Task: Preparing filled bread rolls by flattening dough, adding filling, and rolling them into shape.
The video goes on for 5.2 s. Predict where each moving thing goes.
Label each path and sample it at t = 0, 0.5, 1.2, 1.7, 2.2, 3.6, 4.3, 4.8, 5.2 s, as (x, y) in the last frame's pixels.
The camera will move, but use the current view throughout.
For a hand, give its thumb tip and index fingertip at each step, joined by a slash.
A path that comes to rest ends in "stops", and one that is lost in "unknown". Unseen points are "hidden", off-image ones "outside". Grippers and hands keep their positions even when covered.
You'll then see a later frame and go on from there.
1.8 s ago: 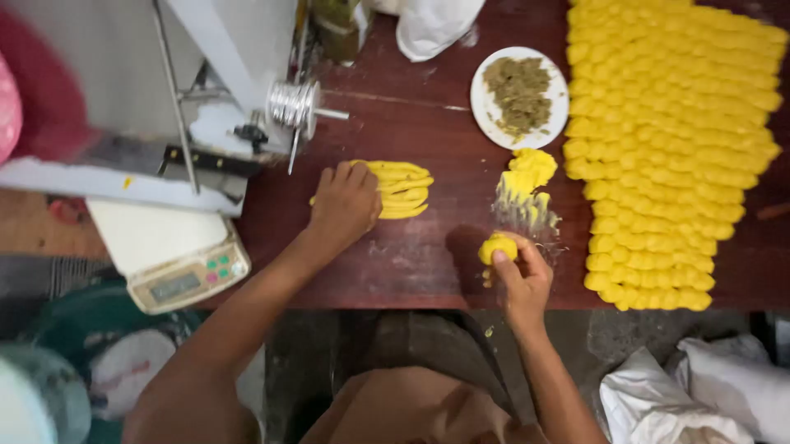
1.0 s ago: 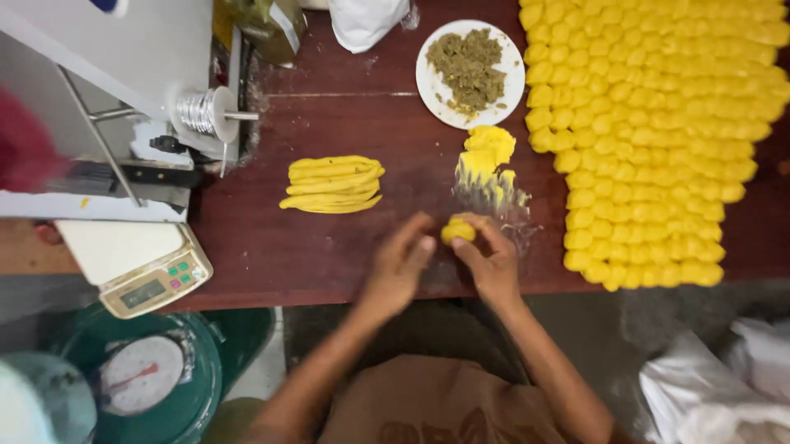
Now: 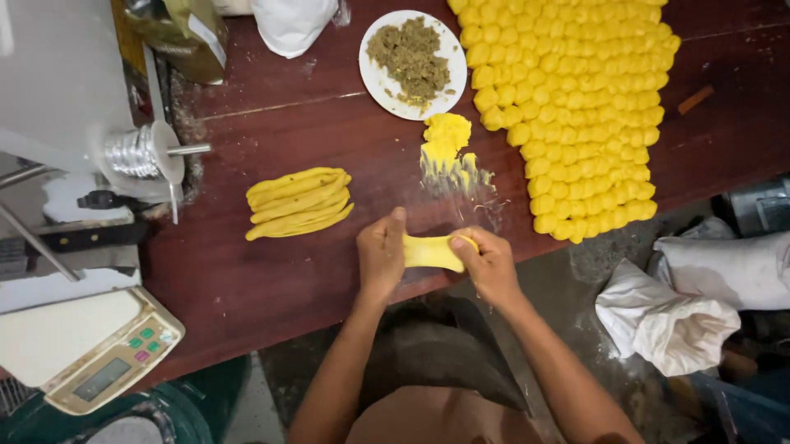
yellow dough piece: (432, 252) (407, 275) (450, 218) (457, 208) (455, 204) (473, 203) (429, 211) (427, 209) (449, 198)
left hand: (399, 212)/(404, 245) (420, 259)/(411, 282) (444, 228)/(441, 218) (435, 219)/(436, 206) (449, 226)/(452, 204) (447, 219)/(454, 205) (376, 224)/(383, 214) (379, 222)/(373, 215) (395, 226)/(388, 222)
right hand: (453, 241)/(448, 246) (444, 220)/(452, 169) (520, 214)/(511, 186) (449, 251)/(467, 211) (452, 256)/(481, 199) (436, 254)/(465, 207) (394, 263)/(395, 224) (369, 270)/(374, 229) (418, 241)/(428, 211)

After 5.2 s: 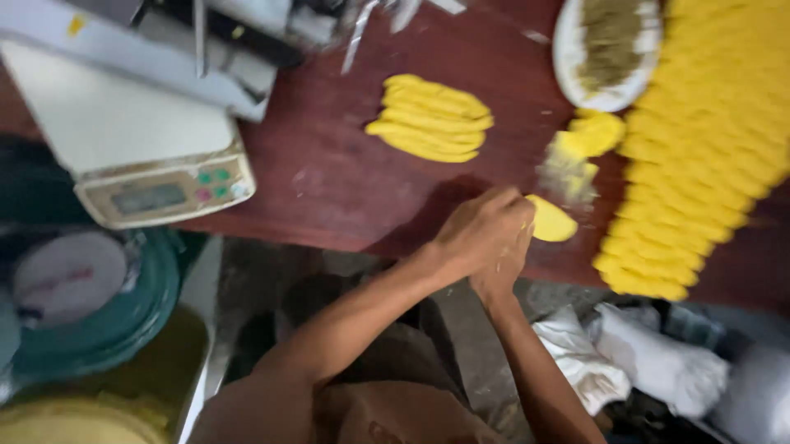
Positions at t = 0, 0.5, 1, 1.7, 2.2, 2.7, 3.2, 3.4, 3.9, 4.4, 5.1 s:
yellow dough piece: (543, 218) (505, 210) (508, 200) (502, 207) (535, 230) (521, 223) stops
left hand: (525, 228)/(523, 221) (466, 237)/(478, 214) (484, 226)/(492, 202) (470, 167)/(474, 160) (508, 203)/(519, 186) (413, 242)/(412, 225) (330, 161)/(325, 136) (320, 155)/(317, 128) (348, 187)/(348, 165) (471, 210)/(473, 192) (523, 305)/(526, 288)
right hand: (478, 236)/(507, 215) (459, 250)/(485, 209) (502, 241)/(557, 216) (432, 218)/(449, 190) (548, 232)/(589, 196) (545, 126)/(585, 97) (583, 112)/(600, 92) (588, 90)/(617, 61) (597, 115)/(596, 100) (541, 206)/(544, 191) (514, 213)/(515, 208)

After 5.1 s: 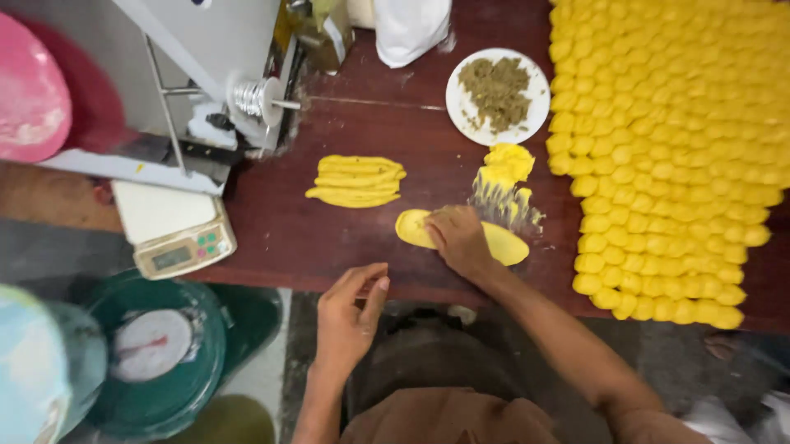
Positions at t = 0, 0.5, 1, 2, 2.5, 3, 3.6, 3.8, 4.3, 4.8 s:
yellow dough piece: (462, 237) (452, 239) (444, 232) (452, 242) (441, 235) (439, 233) (458, 247) (449, 239) (442, 238) (441, 242)
left hand: (386, 280)/(389, 266) (388, 241)/(390, 234) (445, 259)/(437, 225) (448, 279)/(453, 239) (467, 290)/(460, 249) (422, 296)/(428, 248) (420, 235)/(432, 218) (406, 224)/(408, 214) (402, 224)/(391, 226) (432, 249)/(452, 190)
right hand: (425, 226)/(427, 223) (434, 250)/(429, 229) (460, 276)/(469, 234) (460, 281)/(480, 241) (467, 286)/(491, 248) (444, 287)/(475, 257) (494, 245)/(498, 232) (488, 235)/(494, 232) (484, 241)/(492, 243) (435, 243)/(477, 191)

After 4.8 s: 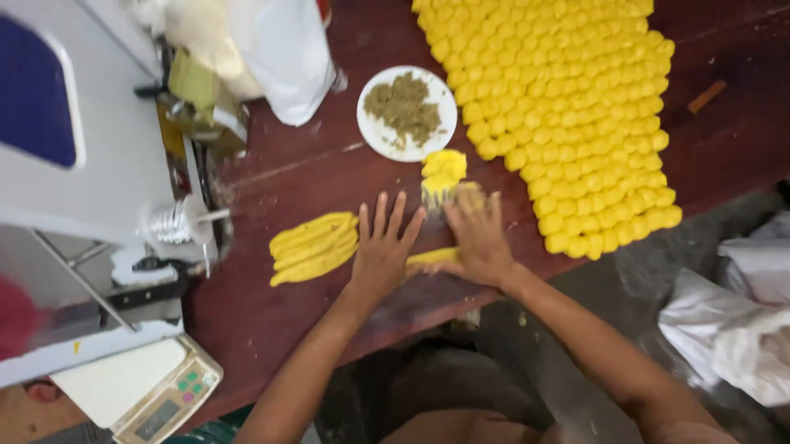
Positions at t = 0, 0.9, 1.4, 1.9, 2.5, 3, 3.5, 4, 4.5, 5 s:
yellow dough piece: (430, 258) (430, 262) (429, 261) (422, 262) (447, 263) (390, 237) (327, 217) (308, 237) stops
yellow dough piece: hidden hidden hidden hidden hidden hidden hidden (500, 137) (486, 242) (420, 266)
left hand: (426, 270)/(422, 210) (438, 272)/(427, 238) (427, 251)/(414, 205) (432, 264)/(419, 226) (423, 294)/(423, 269) (349, 252)/(350, 253) (332, 230)/(336, 204) (480, 147)/(502, 126) (492, 228)/(494, 221) (397, 236)/(415, 256)
right hand: (428, 265)/(446, 201) (430, 278)/(430, 236) (426, 254)/(422, 207) (435, 267)/(434, 220) (448, 269)/(449, 238) (399, 239)/(396, 227) (443, 235)/(442, 218) (557, 228)/(560, 211) (509, 236)/(510, 226) (422, 254)/(425, 260)

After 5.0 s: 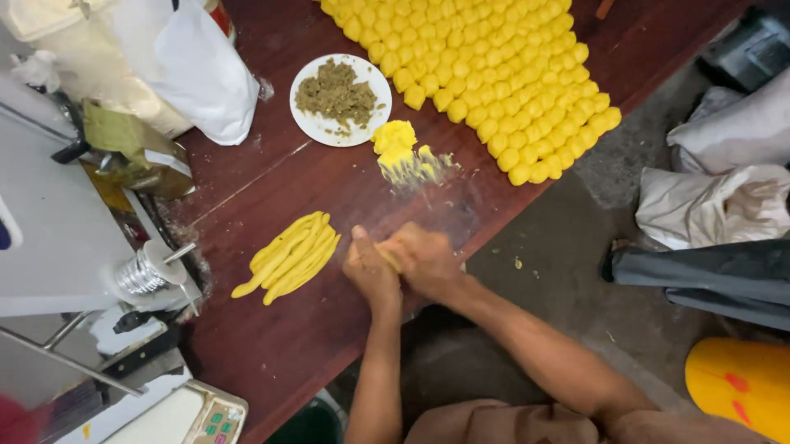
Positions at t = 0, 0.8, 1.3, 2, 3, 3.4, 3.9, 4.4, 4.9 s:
yellow dough piece: (389, 257) (430, 275) (330, 382) (438, 281) (412, 233) (440, 233) (430, 227) (419, 246) (448, 229)
left hand: (357, 234)/(383, 248) (397, 273)/(411, 293) (302, 375)/(321, 373) (439, 286)/(425, 264) (397, 249)/(390, 226) (420, 257)/(415, 239) (409, 253)/(413, 236) (385, 259)/(391, 248) (422, 253)/(425, 236)
right hand: (386, 244)/(391, 249) (442, 255)/(442, 262) (383, 241)/(372, 191) (452, 209)/(437, 180) (391, 292)/(398, 241) (436, 275)/(453, 221) (404, 277)/(409, 239) (422, 288)/(451, 230) (429, 278)/(442, 222)

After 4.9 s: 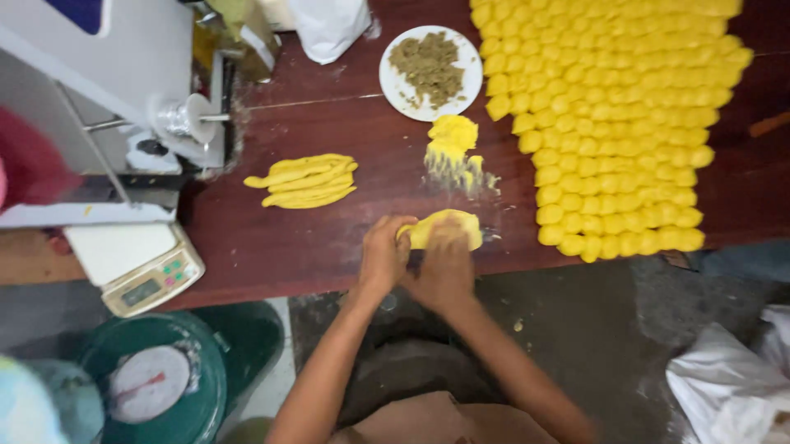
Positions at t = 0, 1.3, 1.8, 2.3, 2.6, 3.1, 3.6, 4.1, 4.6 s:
yellow dough piece: (441, 231) (382, 220) (396, 224) stops
left hand: (405, 239)/(416, 226) (337, 232)/(343, 219) (335, 207)/(333, 193) (328, 257)/(325, 240) (276, 248)/(275, 231) (238, 240)/(241, 224) (266, 258)/(268, 245) (278, 315)/(275, 307) (201, 314)/(201, 305)
right hand: (402, 268)/(440, 223) (332, 269)/(344, 228) (317, 272)/(329, 231) (366, 264)/(397, 219) (368, 260)/(402, 219) (400, 236)/(439, 217) (372, 157)/(397, 114) (364, 131)/(404, 133) (350, 83)/(360, 87)

